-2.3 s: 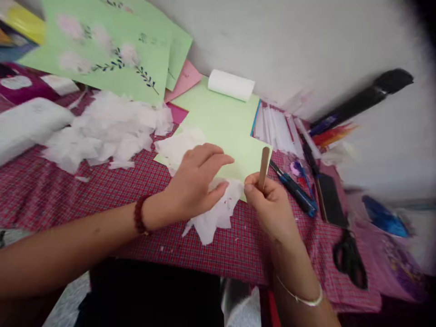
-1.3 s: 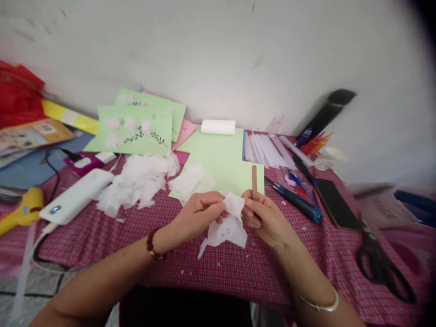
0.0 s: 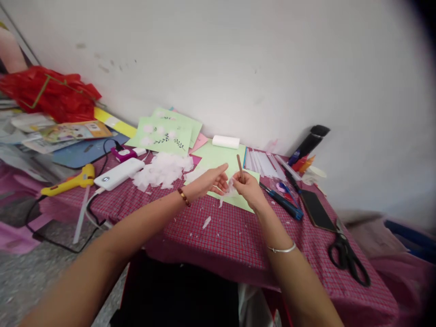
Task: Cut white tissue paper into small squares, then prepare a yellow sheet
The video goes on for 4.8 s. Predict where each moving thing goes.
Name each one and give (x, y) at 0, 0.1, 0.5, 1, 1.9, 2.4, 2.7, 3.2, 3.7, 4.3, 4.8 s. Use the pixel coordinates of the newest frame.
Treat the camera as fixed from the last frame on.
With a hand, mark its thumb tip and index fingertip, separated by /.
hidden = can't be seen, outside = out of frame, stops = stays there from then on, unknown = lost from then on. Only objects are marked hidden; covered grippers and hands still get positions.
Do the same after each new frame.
wooden craft stick: (240, 167) (235, 170) (237, 171) (247, 173) (242, 172) (245, 173) (246, 172) (245, 173) (242, 176) (238, 177) (242, 176)
white tissue paper sheet: (230, 189) (225, 191) (228, 191) (229, 187) (228, 182) (229, 179) (228, 180) (228, 181) (229, 190) stops
left hand: (227, 164)/(228, 181) (229, 166)/(228, 186) (228, 182)/(227, 188) (226, 189)/(225, 192) (231, 189)/(227, 195) (225, 184)/(225, 188) (224, 185)/(224, 189) (223, 183)/(224, 186) (227, 185)/(228, 186) (230, 187)/(226, 198) (226, 188)/(222, 192)
right hand: (230, 182)/(234, 181) (227, 183)/(230, 183) (228, 182)/(230, 184) (236, 183)/(238, 185) (234, 180)/(237, 181) (234, 182)/(237, 184) (235, 181)/(239, 185) (235, 181)/(239, 186) (231, 184)/(236, 190) (228, 186)/(231, 191) (231, 184)/(234, 189)

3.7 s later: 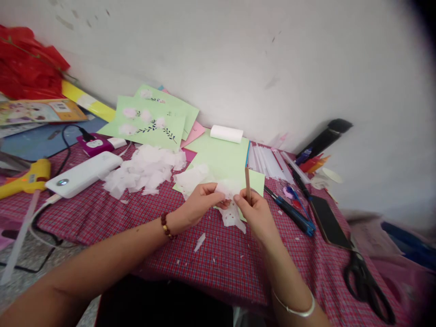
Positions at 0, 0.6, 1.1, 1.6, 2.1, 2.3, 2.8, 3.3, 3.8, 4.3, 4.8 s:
wooden craft stick: (248, 184) (244, 186) (249, 185) (247, 185) (244, 187) (247, 185) (246, 185) (255, 184) (249, 188) (249, 188) (259, 186)
white tissue paper sheet: (230, 203) (227, 204) (228, 204) (228, 202) (227, 201) (227, 199) (232, 211) (229, 212) (223, 211) (224, 213) (229, 202)
left hand: (229, 198)/(230, 199) (232, 200)/(226, 213) (227, 200)/(221, 206) (228, 211)/(227, 215) (226, 205)/(223, 208) (222, 203)/(219, 206) (223, 211)/(236, 208) (229, 208)/(229, 208) (229, 204)/(225, 205) (229, 208)/(226, 208) (224, 207)/(224, 208)
right hand: (234, 195)/(239, 202) (229, 198)/(233, 204) (234, 196)/(237, 200) (233, 196)/(237, 200) (231, 201)/(237, 205) (234, 198)/(240, 202) (233, 201)/(240, 203) (240, 196)/(238, 192) (232, 203)/(237, 205) (234, 202)/(237, 205) (244, 193)/(244, 201)

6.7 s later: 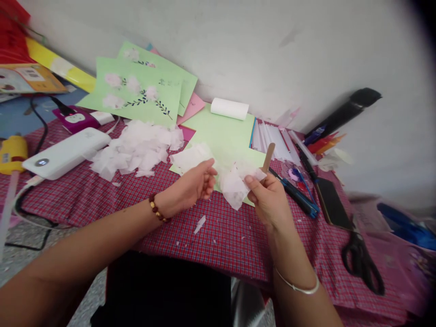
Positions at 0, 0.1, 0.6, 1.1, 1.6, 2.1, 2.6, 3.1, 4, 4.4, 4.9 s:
wooden craft stick: (268, 160) (265, 161) (252, 164) (252, 164) (253, 163) (251, 165) (251, 164) (252, 165) (246, 167) stops
white tissue paper sheet: (238, 183) (237, 183) (232, 183) (231, 179) (233, 179) (234, 181) (232, 179) (232, 176) (227, 178) stops
left hand: (216, 161)/(216, 177) (224, 164)/(227, 189) (229, 191)/(228, 187) (230, 190)/(231, 191) (229, 193)/(232, 189) (230, 195)/(233, 191) (231, 188)/(230, 194) (232, 194)/(228, 196) (228, 189)/(229, 194) (231, 185)/(229, 194) (230, 190)/(229, 195)
right hand: (245, 177)/(248, 174) (242, 179)/(244, 176) (236, 184)/(238, 181) (238, 183)/(240, 179) (239, 184)/(239, 178) (235, 183)/(237, 181) (235, 181)/(237, 181) (235, 181)/(236, 177) (234, 187)/(236, 177) stops

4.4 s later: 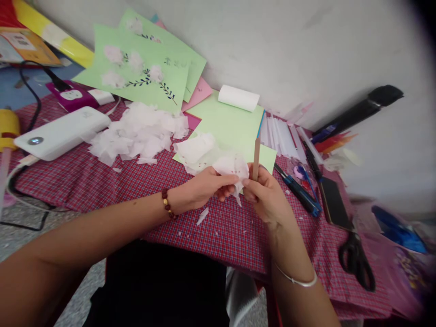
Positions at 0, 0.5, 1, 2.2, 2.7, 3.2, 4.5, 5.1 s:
wooden craft stick: (256, 160) (255, 161) (254, 161) (259, 160) (281, 151) (272, 155) (268, 163) (275, 159)
white tissue paper sheet: (234, 171) (235, 173) (234, 178) (237, 174) (248, 160) (238, 166) (236, 168) (240, 172)
left hand: (238, 179)/(234, 187) (236, 183)/(235, 188) (240, 176)/(235, 186) (241, 185)/(237, 201) (238, 171)/(232, 175) (236, 171)/(234, 173) (241, 186)/(242, 196) (235, 173)/(235, 177)
right hand: (242, 181)/(244, 170) (241, 179)/(244, 171) (240, 181)/(243, 172) (245, 177)/(250, 173) (258, 171)/(270, 175) (261, 164)/(258, 174) (247, 176)/(251, 176) (255, 173)/(257, 169)

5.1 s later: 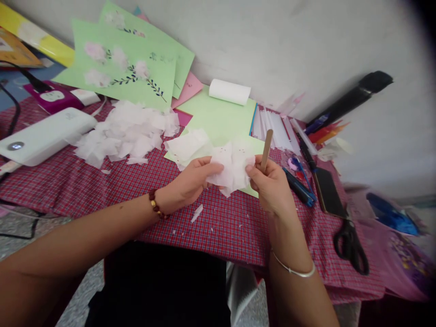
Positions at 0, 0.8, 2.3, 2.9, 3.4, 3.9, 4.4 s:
wooden craft stick: (266, 152) (272, 150) (259, 156) (246, 163) (243, 160) (255, 154) (264, 149)
white tissue paper sheet: (231, 167) (231, 164) (232, 169) (228, 175) (228, 180) (230, 172) (234, 170)
left hand: (226, 168)/(226, 172) (215, 160)/(220, 154) (222, 171)/(221, 172) (222, 172)/(226, 157) (227, 171)/(223, 175) (222, 160)/(219, 169) (230, 167)/(226, 157)
right hand: (247, 166)/(249, 163) (252, 164)/(254, 161) (246, 168)/(246, 170) (239, 174)/(241, 181) (232, 175)/(232, 176) (240, 169)/(239, 168) (243, 164)/(242, 160)

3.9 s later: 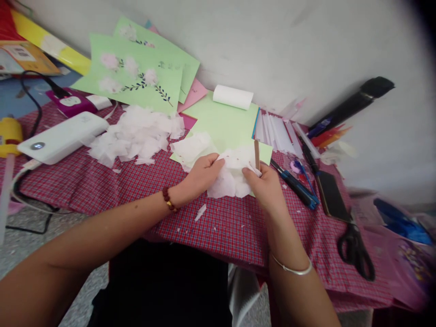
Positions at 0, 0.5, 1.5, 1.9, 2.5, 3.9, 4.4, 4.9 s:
wooden craft stick: (258, 156) (266, 151) (277, 157) (268, 160) (277, 152) (302, 149) (364, 159) (331, 153)
white tissue paper sheet: (233, 173) (237, 171) (241, 168) (237, 167) (240, 170) (258, 163) (309, 166) (283, 173)
speckled white tissue piece: hidden hidden hidden hidden hidden (218, 159) (234, 178) (225, 136)
left hand: (225, 161)/(222, 170) (233, 167)/(229, 159) (224, 177)/(227, 173) (224, 169)/(229, 163) (231, 175)/(233, 168) (217, 172)/(229, 149) (216, 185)/(232, 165) unknown
right hand: (243, 170)/(242, 170) (245, 166)/(244, 162) (257, 163)/(255, 167) (251, 167)/(255, 175) (263, 158)/(259, 163) (283, 163)/(288, 167) (347, 171)/(365, 162) (298, 170)/(298, 160)

